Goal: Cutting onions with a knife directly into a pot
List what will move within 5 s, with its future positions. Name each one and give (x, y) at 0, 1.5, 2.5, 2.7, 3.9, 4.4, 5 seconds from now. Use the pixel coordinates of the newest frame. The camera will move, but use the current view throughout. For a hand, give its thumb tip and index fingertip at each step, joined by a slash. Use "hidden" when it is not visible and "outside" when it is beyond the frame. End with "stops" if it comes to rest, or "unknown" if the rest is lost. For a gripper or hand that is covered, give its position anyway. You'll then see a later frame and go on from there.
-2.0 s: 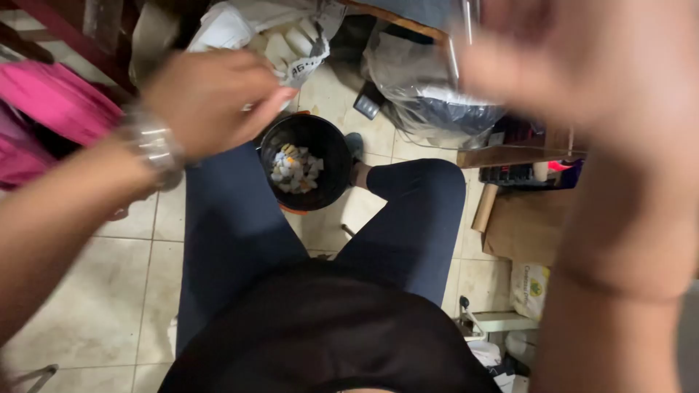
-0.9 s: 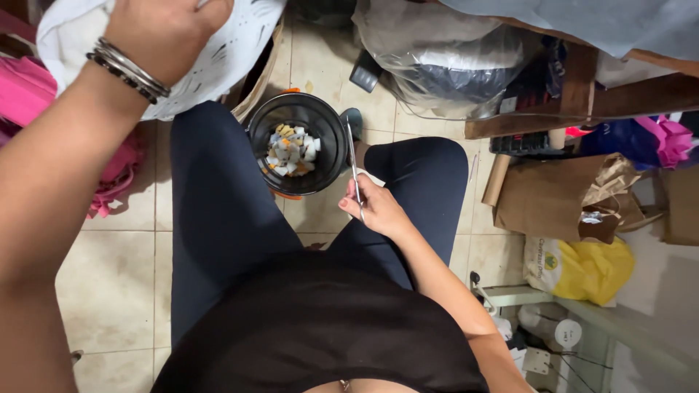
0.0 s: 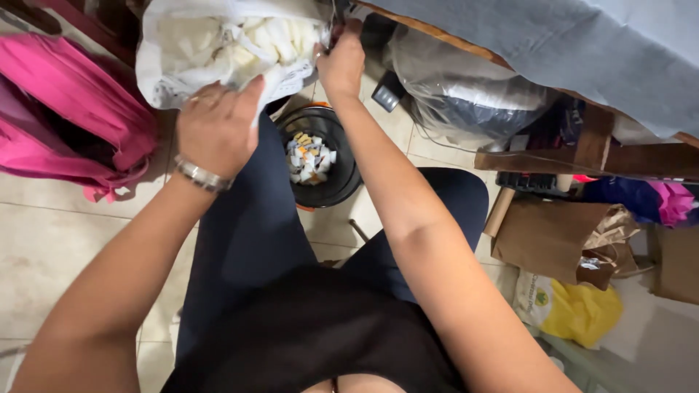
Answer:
metal scissors: (331, 27) (334, 186) (330, 193) stops
white printed plastic bag: (232, 52) (224, 95) stops
left hand: (249, 102)/(259, 79) (299, 161)/(300, 154) (299, 164)/(299, 158) (299, 161)/(296, 155) (307, 173)/(300, 163) (303, 159)/(293, 154) (309, 167)/(303, 155)
right hand: (320, 45)/(340, 33) (325, 210)/(336, 218) (323, 215)/(336, 229) (324, 216)/(332, 231) (321, 218)/(331, 226) stops

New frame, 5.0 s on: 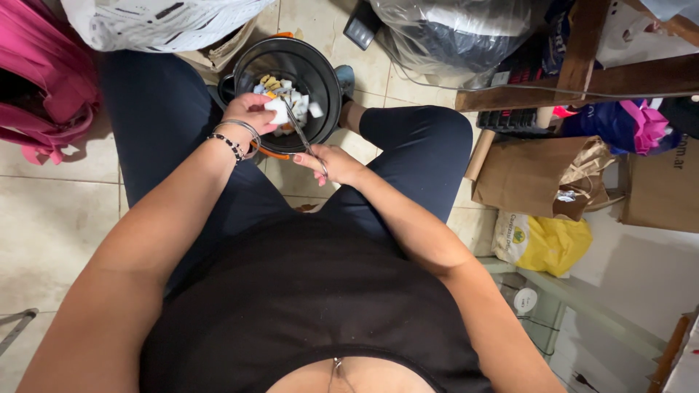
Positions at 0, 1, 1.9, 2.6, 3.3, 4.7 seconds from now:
metal scissors: (301, 135) (300, 134) (329, 105) outside outside (379, 91)
white printed plastic bag: (166, 22) (166, 22) outside outside outside (180, 16)
left hand: (277, 112)/(269, 98) (274, 112)/(258, 101) outside outside outside (314, 110)/(302, 95)
right hand: (293, 157)/(306, 169) (293, 151)/(307, 172) (313, 123)/(322, 146) (282, 23)/outside outside (333, 111)/(347, 94)

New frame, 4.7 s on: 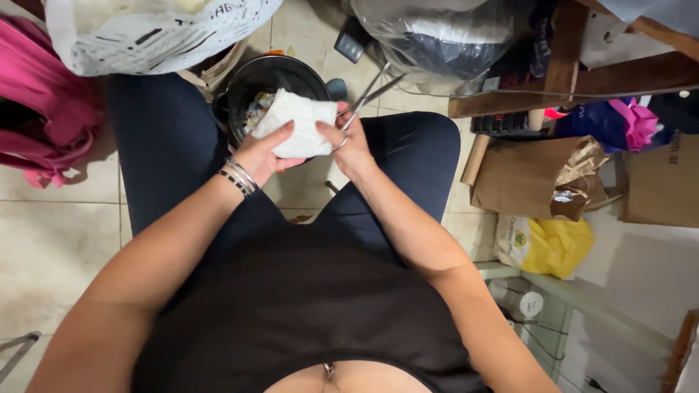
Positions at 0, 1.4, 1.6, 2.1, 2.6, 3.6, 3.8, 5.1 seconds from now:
metal scissors: (363, 102) (293, 145) (295, 145) (303, 150) (290, 142) (291, 136) (292, 135) (291, 155)
large white foam sheet: (297, 123) (257, 124) (255, 123) (261, 125) (259, 125) (267, 131) (262, 129) (264, 162)
left hand: (296, 123)/(286, 108) (256, 127)/(234, 116) (255, 125)/(232, 116) (262, 123)/(250, 110) (261, 123)/(245, 112) (273, 133)/(246, 125) (264, 117)/(240, 116) (282, 142)/(275, 132)
right hand: (318, 123)/(331, 106) (285, 162)/(301, 173) (289, 161)/(305, 173) (291, 175)/(302, 172) (279, 163)/(290, 171) (283, 155)/(295, 170) (286, 147)/(296, 170) (286, 175)/(299, 178)

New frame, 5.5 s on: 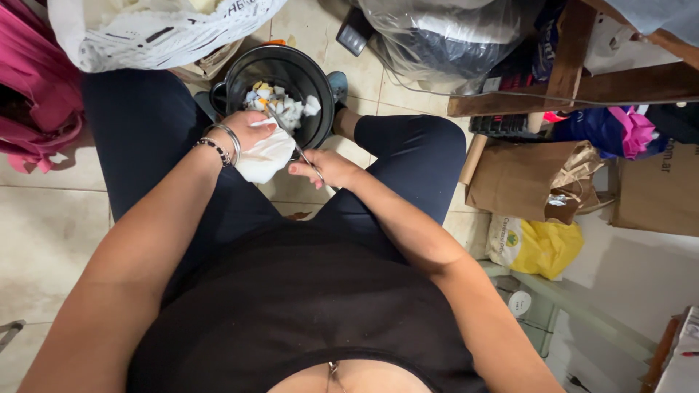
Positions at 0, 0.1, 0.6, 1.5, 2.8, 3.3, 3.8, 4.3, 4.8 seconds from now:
metal scissors: (295, 147) (306, 121) (339, 91) (289, 140) (286, 140) (285, 140) (293, 139) stops
large white foam sheet: (265, 154) (266, 154) (285, 119) (249, 108) (257, 113) (252, 113) (263, 121) (259, 122) (264, 125)
left hand: (276, 130)/(268, 121) (281, 135)/(270, 119) (277, 111)/(263, 110) (285, 115)/(261, 111) (279, 114)/(258, 111) (272, 112)/(257, 118) (289, 116)/(269, 120) (288, 114)/(265, 121) (290, 121)/(275, 123)
right hand: (289, 167)/(302, 172) (297, 145)/(303, 163) (306, 125)/(313, 117) (276, 161)/(283, 171) (274, 158)/(283, 170) (271, 159)/(281, 174) (283, 163)/(292, 168) (276, 163)/(285, 172) (278, 157)/(286, 171)

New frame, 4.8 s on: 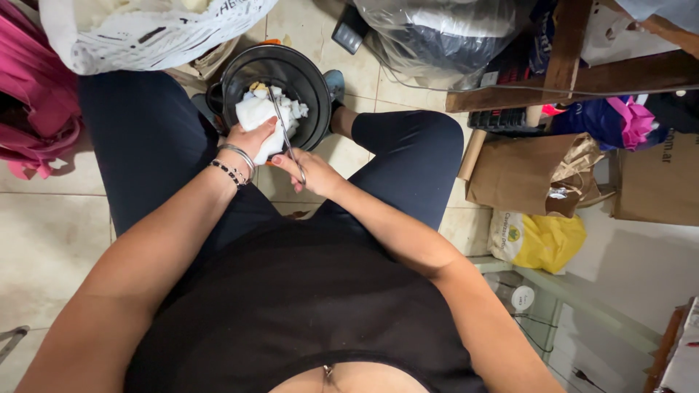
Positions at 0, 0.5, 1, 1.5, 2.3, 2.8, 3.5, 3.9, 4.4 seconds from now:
metal scissors: (285, 135) (287, 135) (289, 132) (305, 147) (301, 137) (301, 154) (304, 144) (298, 160) (303, 156)
large white foam sheet: (260, 126) (262, 131) (266, 139) (271, 144) (273, 147) (266, 154) (265, 150) (265, 165) (265, 154)
left hand: (285, 121)/(271, 123) (286, 109)/(268, 121) (283, 123)/(265, 123) (283, 121)/(270, 118) (289, 134)/(277, 120) (285, 149)/(278, 143) (280, 137)/(275, 126) (282, 163)/(272, 134) (280, 142)/(273, 136)
right hand: (274, 157)/(282, 170) (277, 157)/(287, 171) (279, 153)/(290, 170) (298, 177)/(315, 174) (298, 165)/(308, 167) (296, 191)/(315, 171) (305, 177)/(323, 169) (304, 200)/(321, 173) (303, 185)/(324, 175)

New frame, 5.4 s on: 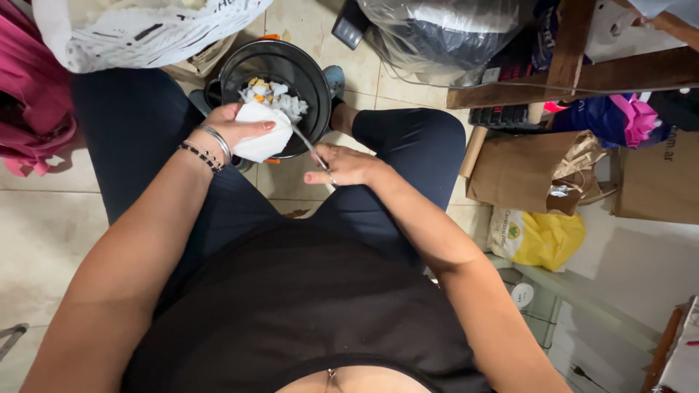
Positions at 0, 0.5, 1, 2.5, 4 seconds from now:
metal scissors: (308, 144) (298, 147) (298, 149) (290, 140) (315, 105)
large white foam sheet: (263, 131) (264, 136) (269, 142) (261, 126) (275, 146)
left hand: (275, 130)/(261, 115) (276, 131)/(263, 118) (283, 137)/(271, 125) (281, 123)/(255, 106) (291, 146)/(277, 128)
right hand: (301, 180)/(317, 166) (291, 175)/(309, 167) (291, 175)/(310, 171) (285, 171)/(301, 167) (300, 141)/(300, 131)

